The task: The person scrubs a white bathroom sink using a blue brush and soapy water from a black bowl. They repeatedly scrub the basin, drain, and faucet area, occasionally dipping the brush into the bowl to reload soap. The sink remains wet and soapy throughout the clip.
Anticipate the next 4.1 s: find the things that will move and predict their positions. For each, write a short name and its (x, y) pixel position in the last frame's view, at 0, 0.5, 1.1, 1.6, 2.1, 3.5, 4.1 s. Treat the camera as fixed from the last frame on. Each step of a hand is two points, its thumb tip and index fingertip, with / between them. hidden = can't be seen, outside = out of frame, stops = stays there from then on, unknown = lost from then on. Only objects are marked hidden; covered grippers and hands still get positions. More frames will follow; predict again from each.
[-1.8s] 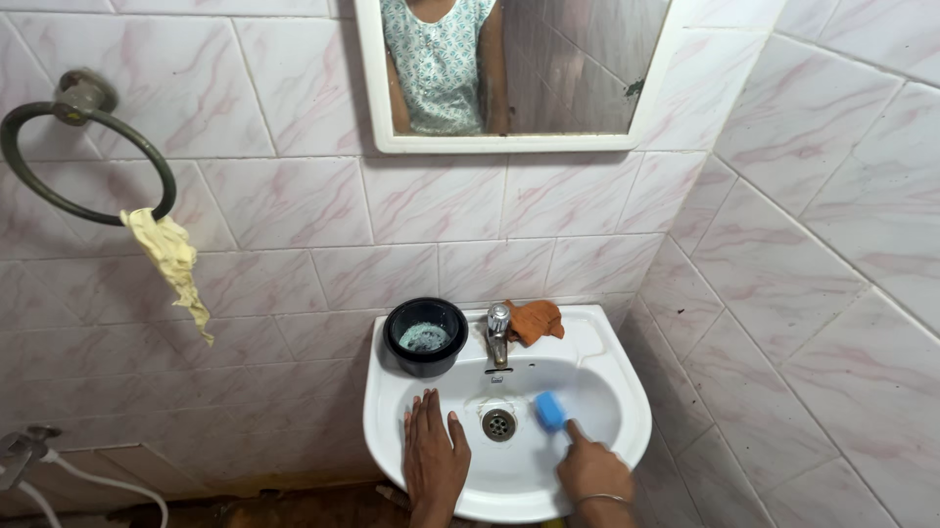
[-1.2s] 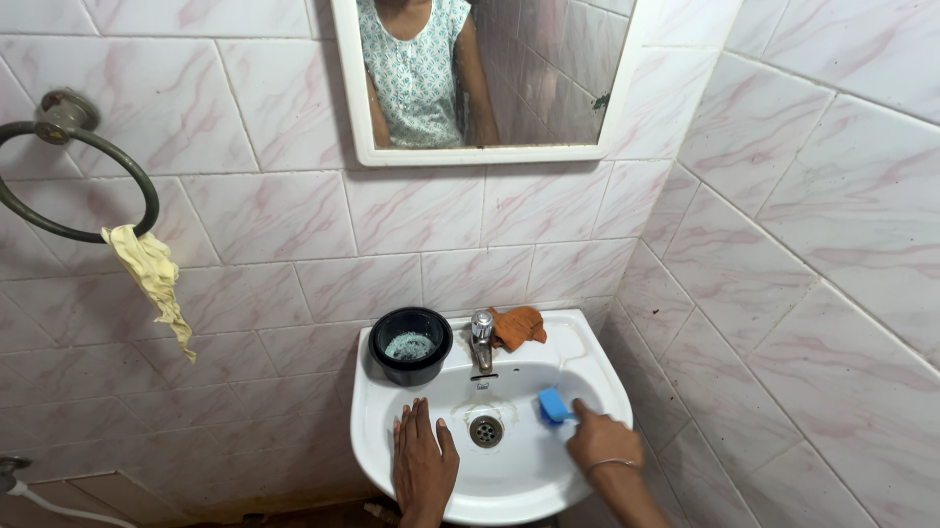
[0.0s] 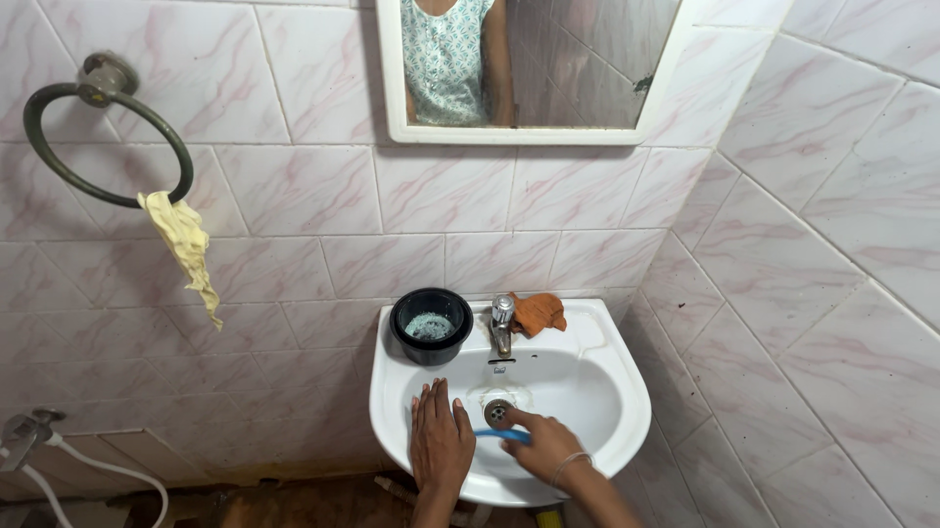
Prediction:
blue scrub brush: (492, 433) (487, 438) (481, 432) (514, 439) (510, 430) (533, 444) (572, 410)
right hand: (504, 447)/(503, 434) (510, 453)/(509, 444) (509, 448)/(505, 432) (536, 455)/(532, 442) (524, 452)/(522, 430) (556, 455)/(553, 439) (589, 430)/(584, 407)

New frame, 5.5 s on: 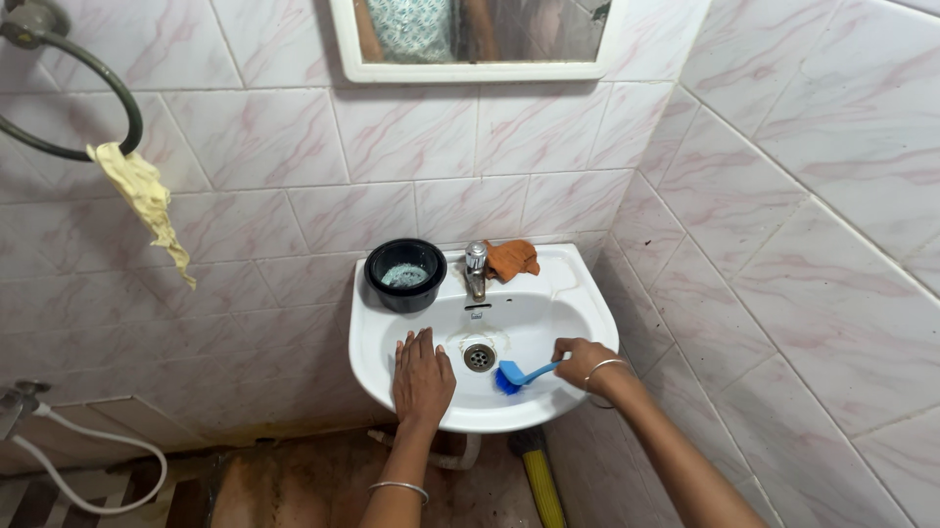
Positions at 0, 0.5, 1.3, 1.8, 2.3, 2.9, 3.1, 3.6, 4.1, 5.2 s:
blue scrub brush: (530, 375) (482, 381) (504, 383) (445, 374) (428, 362) (429, 361) (454, 382) (439, 368) (459, 351) (424, 366)
left hand: (439, 349)/(426, 329) (421, 359)/(415, 326) (396, 375)/(372, 335) (394, 376)/(354, 349) (389, 379)/(348, 355) (386, 373)/(350, 358) (385, 374)/(349, 358) (395, 371)/(363, 335) (391, 378)/(358, 343) (387, 377)/(354, 345)
right hand: (561, 372)/(554, 365) (517, 380)/(516, 370) (535, 379)/(534, 374) (482, 379)/(485, 372) (465, 375)/(470, 372) (461, 378)/(464, 371) (489, 390)/(491, 383) (460, 381)/(464, 372) (473, 363)/(470, 346) (451, 385)/(448, 369)

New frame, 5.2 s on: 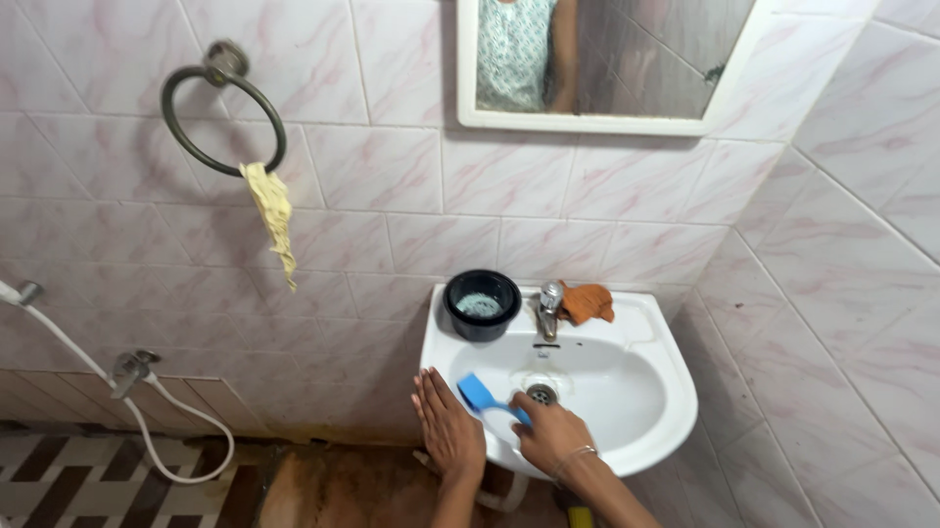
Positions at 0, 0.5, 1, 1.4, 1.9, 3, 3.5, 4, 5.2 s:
blue scrub brush: (492, 403) (495, 403) (494, 407) (531, 436) (548, 442) (625, 466) (627, 472) (625, 492) (680, 479)
left hand: (453, 407)/(427, 370) (454, 411)/(427, 374) (456, 407)/(430, 372) (456, 412)/(425, 374) (454, 412)/(426, 372) (485, 407)/(473, 362) (500, 415)/(503, 369) (511, 416)/(516, 375) (559, 428)/(562, 390)
right hand: (517, 428)/(515, 410) (517, 430)/(514, 414) (520, 433)/(518, 419) (563, 450)/(559, 436) (576, 456)/(570, 441) (656, 488)/(654, 466) (663, 509)/(663, 491) outside/(665, 522) (706, 526)/(713, 505)

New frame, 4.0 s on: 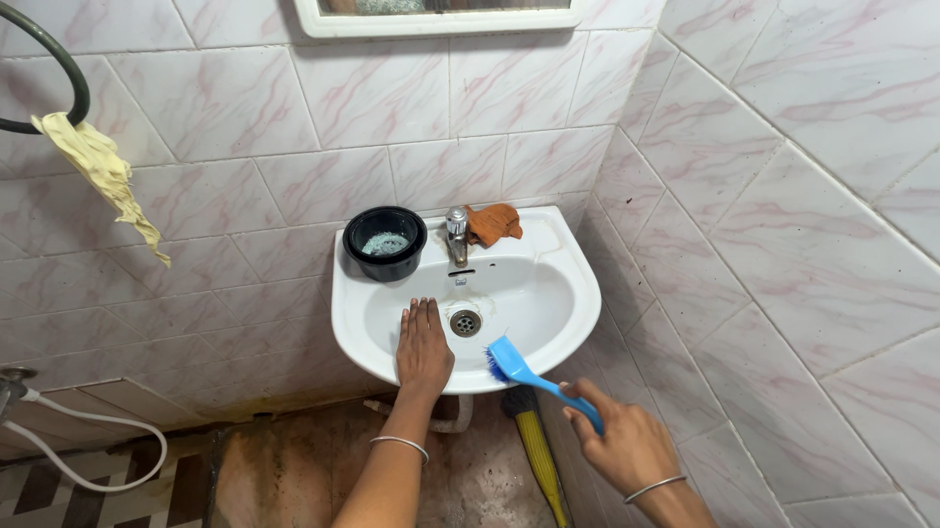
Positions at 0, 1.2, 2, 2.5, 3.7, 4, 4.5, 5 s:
blue scrub brush: (536, 380) (582, 356) (612, 296) (606, 292) (544, 233) (573, 239) (575, 250) (559, 254)
left hand: (432, 340)/(429, 300) (478, 340)/(476, 304) (489, 332)/(480, 307) stops
right hand: (572, 408)/(572, 395) (605, 389)/(611, 371) (628, 321)/(635, 310) (621, 315)/(629, 307) (565, 245)/(568, 235) (596, 247)/(601, 246) (609, 256)/(612, 257) (586, 260)/(590, 257)

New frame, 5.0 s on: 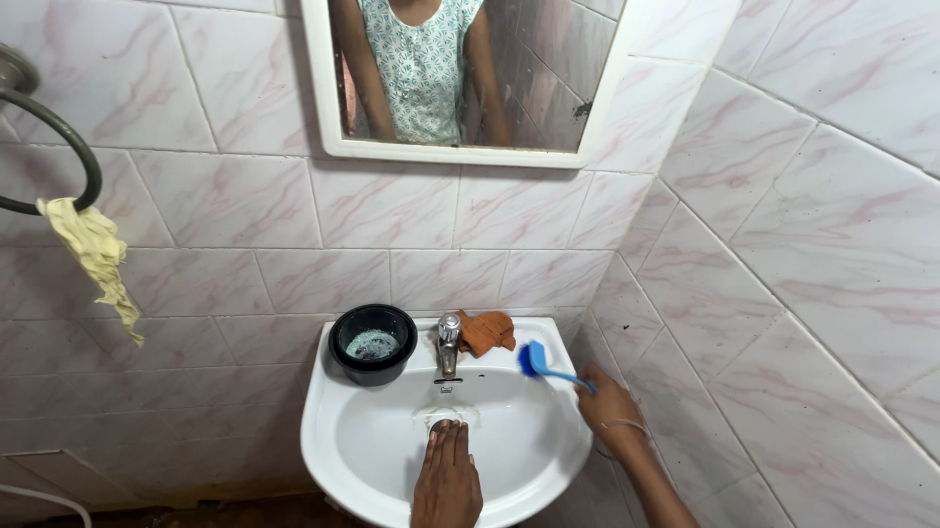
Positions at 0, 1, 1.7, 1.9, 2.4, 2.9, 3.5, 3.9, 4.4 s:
blue scrub brush: (551, 373) (546, 366) (541, 388) (535, 387) (537, 393) (536, 396) (483, 392) (541, 405) (507, 395)
left hand: (469, 459)/(459, 425) (464, 463)/(458, 428) (437, 455)/(428, 422) (438, 456)/(429, 423) (438, 453)/(430, 421) (437, 453)/(429, 422) (434, 448)/(424, 417) stops
right hand: (578, 384)/(582, 379) (554, 388)/(558, 375) (547, 416)/(552, 400) (540, 421)/(545, 398) (538, 425)/(547, 406) (539, 427)/(548, 409) (493, 425)/(501, 413) (556, 441)/(565, 426) (530, 439)/(531, 422)

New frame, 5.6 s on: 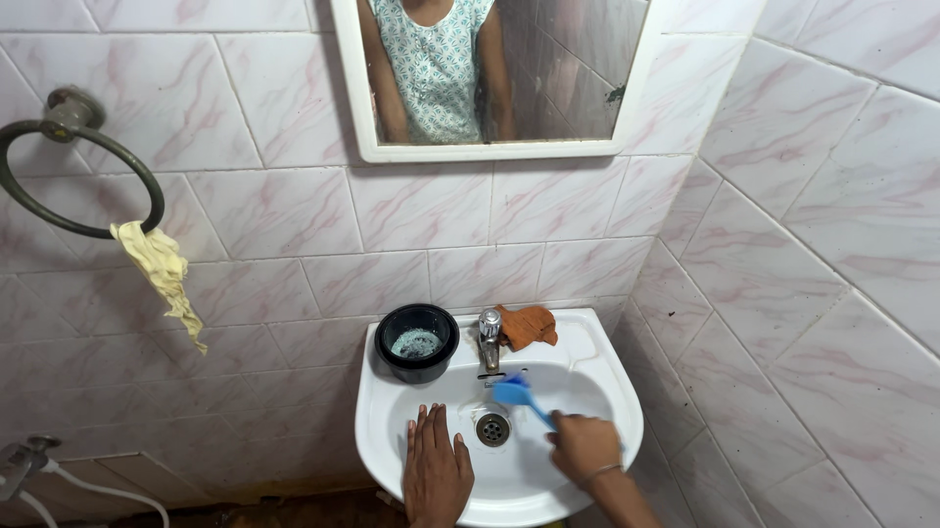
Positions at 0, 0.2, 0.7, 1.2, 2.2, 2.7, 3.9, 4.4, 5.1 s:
blue scrub brush: (530, 403) (481, 410) (528, 412) (547, 411) (497, 442) (502, 433) (522, 434) (529, 436) (521, 465)
left hand: (457, 439)/(438, 409) (455, 436)/(436, 406) (465, 438)/(445, 408) (457, 435)/(438, 405) (452, 430)/(434, 403) (454, 431)/(435, 404) (454, 430)/(433, 405) (454, 428)/(435, 402) (427, 427)/(399, 401)
right hand: (550, 440)/(554, 425) (515, 442)/(519, 431) (533, 448)/(535, 439) (558, 430)/(559, 422) (510, 460)/(518, 462) (514, 447)/(525, 452) (536, 436)/(541, 440) (548, 434)/(553, 435) (541, 473)/(546, 468)

